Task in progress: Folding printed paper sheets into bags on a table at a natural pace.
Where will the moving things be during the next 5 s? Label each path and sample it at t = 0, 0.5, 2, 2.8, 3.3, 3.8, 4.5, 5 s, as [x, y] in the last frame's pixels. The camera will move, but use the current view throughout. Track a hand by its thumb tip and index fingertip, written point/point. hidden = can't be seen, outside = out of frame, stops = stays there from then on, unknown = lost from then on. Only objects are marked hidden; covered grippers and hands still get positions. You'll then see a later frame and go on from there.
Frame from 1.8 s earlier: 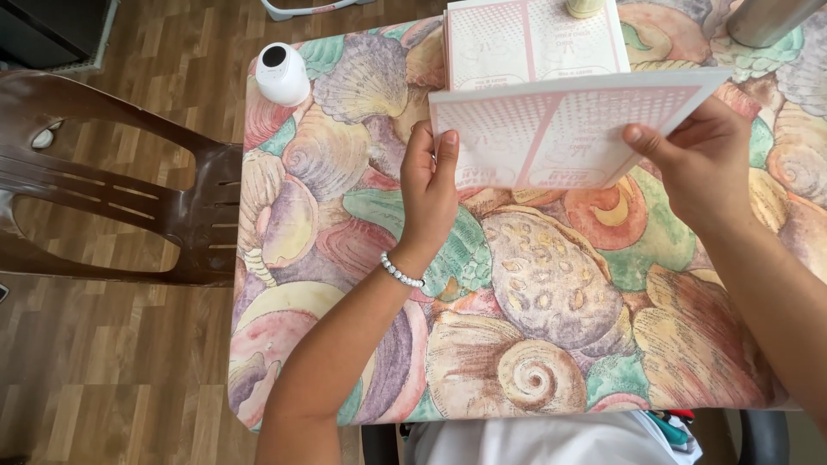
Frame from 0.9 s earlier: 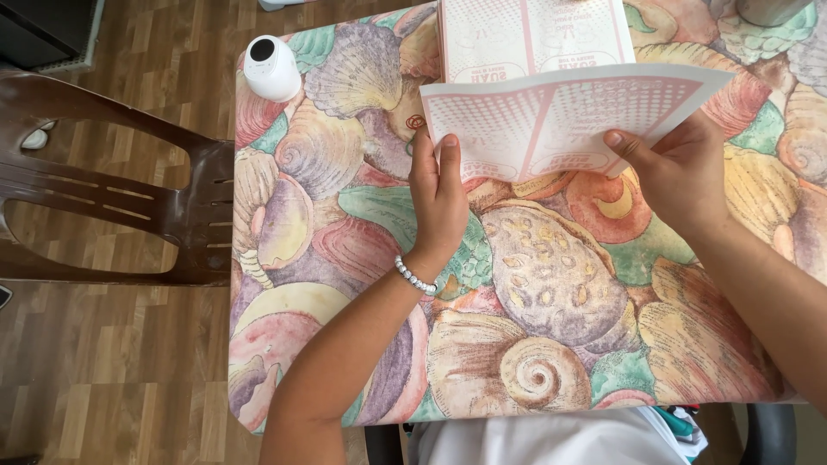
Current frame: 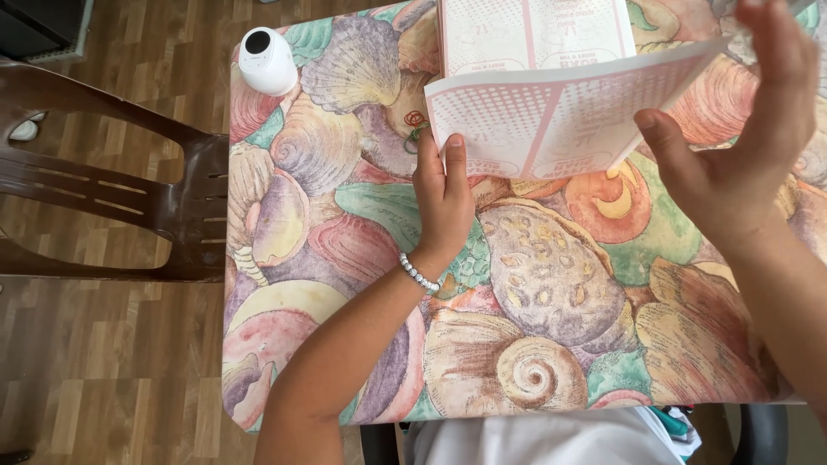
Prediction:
white and orange printed paper sheet: [548, 124] [528, 138] [556, 259] [557, 258] [561, 173] [550, 168] [547, 169] [523, 177]
left hand: [456, 140]/[461, 129] [455, 149]/[462, 139] [470, 195]/[474, 195] [480, 199]/[474, 167] [463, 170]/[473, 168] [441, 170]/[448, 159] [446, 179]/[453, 196] [446, 180]/[446, 202]
right hand: [650, 111]/[767, 3] [520, 82]/[530, 87] [516, 199]/[515, 183] [555, 190]/[526, 194] [615, 173]/[722, 28] [623, 178]/[651, 157] [619, 180]/[683, 97] [499, 141]/[522, 100]

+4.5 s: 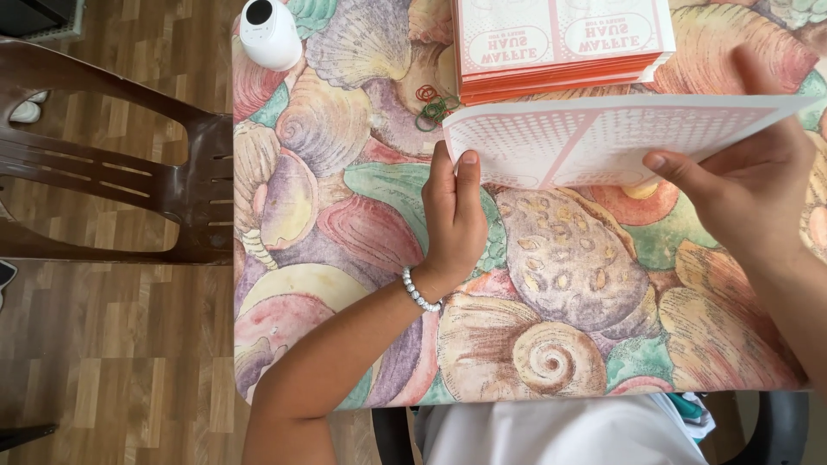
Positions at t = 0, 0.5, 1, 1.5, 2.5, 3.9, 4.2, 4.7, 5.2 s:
white and orange printed paper sheet: [579, 145] [555, 152] [571, 243] [577, 248] [576, 244] [566, 142] [549, 151] [581, 259] [576, 242]
left hand: [468, 157]/[475, 174] [468, 157]/[467, 181] [483, 230]/[490, 200] [487, 179]/[495, 164] [496, 183]/[491, 147] [466, 160]/[471, 154] [465, 161]/[470, 160] [459, 200]/[453, 172] [484, 179]/[491, 173]
right hand: [657, 156]/[737, 61] [533, 112]/[560, 65] [573, 156]/[571, 161] [539, 176]/[535, 172] [550, 176]/[543, 174] [600, 138]/[641, 55] [545, 84]/[559, 88] [545, 167]/[544, 170] [545, 170]/[540, 165]

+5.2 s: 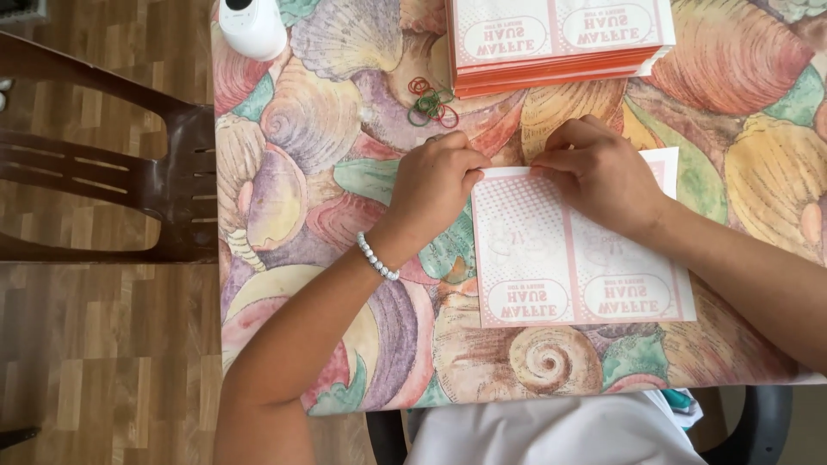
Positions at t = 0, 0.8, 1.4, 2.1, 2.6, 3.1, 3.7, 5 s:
left hand: [478, 177]/[486, 171] [478, 182]/[494, 172] [497, 176]/[480, 194] [492, 181]/[494, 183] [508, 202]/[528, 170] [507, 212]/[521, 176] [514, 207]/[543, 177] [532, 206]/[579, 176]
right hand: [541, 167]/[536, 162] [564, 185]/[535, 174] [565, 189]/[529, 178] [560, 185]/[516, 176] [559, 189]/[535, 182] [587, 190]/[564, 181] [610, 185]/[585, 183] [665, 185]/[642, 185]

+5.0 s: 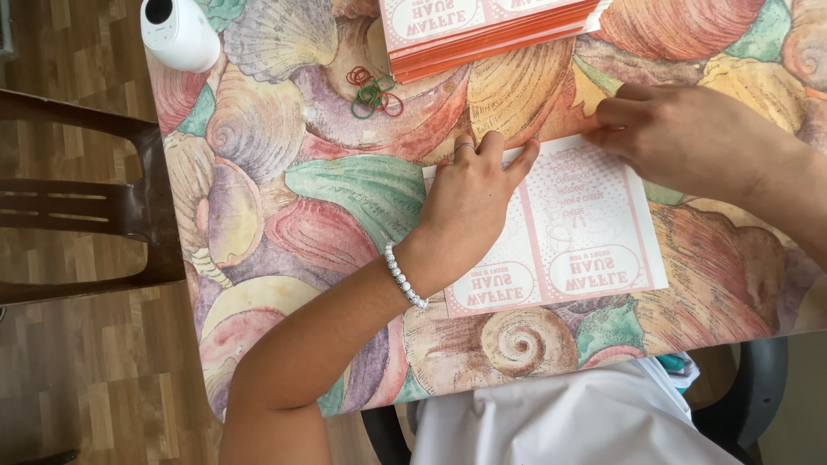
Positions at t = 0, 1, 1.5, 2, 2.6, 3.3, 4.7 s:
white and orange printed paper sheet: [539, 222] [537, 216] [604, 167] [550, 117] [550, 233] [501, 241] [505, 243]
left hand: [488, 183]/[532, 145] [562, 185]/[539, 135] [572, 139]/[572, 111] [475, 140]/[476, 117] [411, 215]/[412, 173] [426, 194]/[412, 165] [430, 197]/[419, 159]
right hand: [626, 141]/[602, 145] [635, 132]/[615, 134] [774, 14]/outside [571, 66]/outside [447, 105]/[451, 99] [429, 155]/[421, 142] [481, 164]/[487, 179]

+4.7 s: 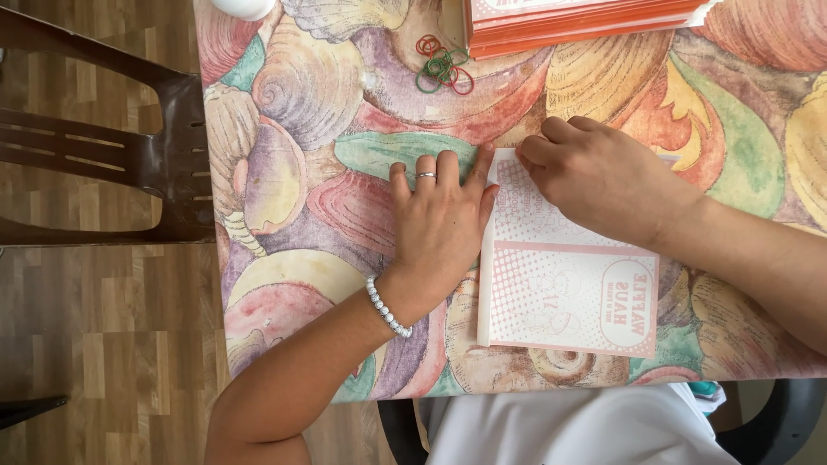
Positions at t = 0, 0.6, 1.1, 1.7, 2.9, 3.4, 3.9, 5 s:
white and orange printed paper sheet: [571, 248] [575, 250] [574, 250] [579, 248] [576, 248] [576, 250] [571, 251] [588, 239]
left hand: [495, 190]/[490, 147] [483, 181]/[503, 128] [494, 187]/[523, 146] [510, 177]/[546, 146] [540, 184]/[563, 145] [537, 175]/[588, 148] [531, 178]/[579, 155] [541, 178]/[535, 158]
right hand: [555, 161]/[557, 177] [547, 161]/[514, 152] [609, 171]/[574, 160] [605, 160]/[564, 156] [663, 168]/[617, 154] [651, 168]/[610, 157] [712, 176]/[680, 171] [698, 205]/[692, 66]

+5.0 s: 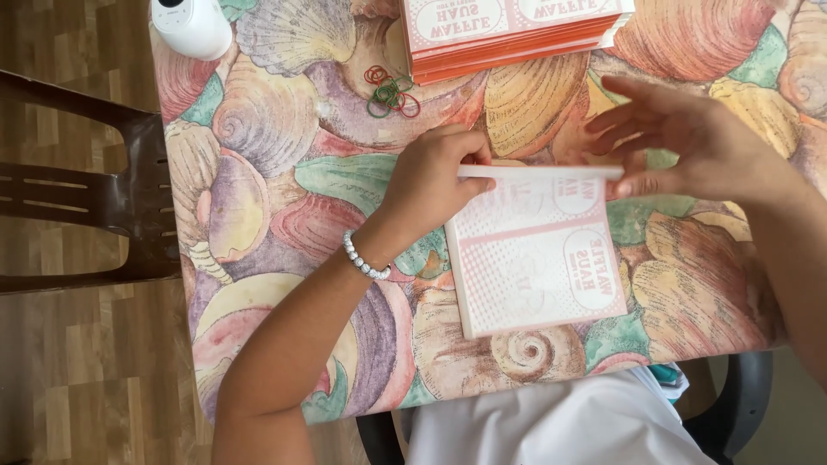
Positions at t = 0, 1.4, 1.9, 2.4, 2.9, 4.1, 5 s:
white and orange printed paper sheet: [536, 239] [575, 163] [545, 159] [572, 169] [557, 202] [544, 198] [548, 228]
left hand: [490, 187]/[481, 169] [486, 138]/[475, 115] [523, 182]/[478, 85] [513, 184]/[513, 156] [493, 176]/[497, 155] [488, 183]/[488, 170] [497, 189]/[494, 181]
right hand: [627, 200]/[605, 80] [665, 187]/[635, 115] [537, 169]/[550, 80] [564, 173]/[596, 131] [598, 198]/[677, 86] [599, 195]/[608, 162] [636, 180]/[665, 176]

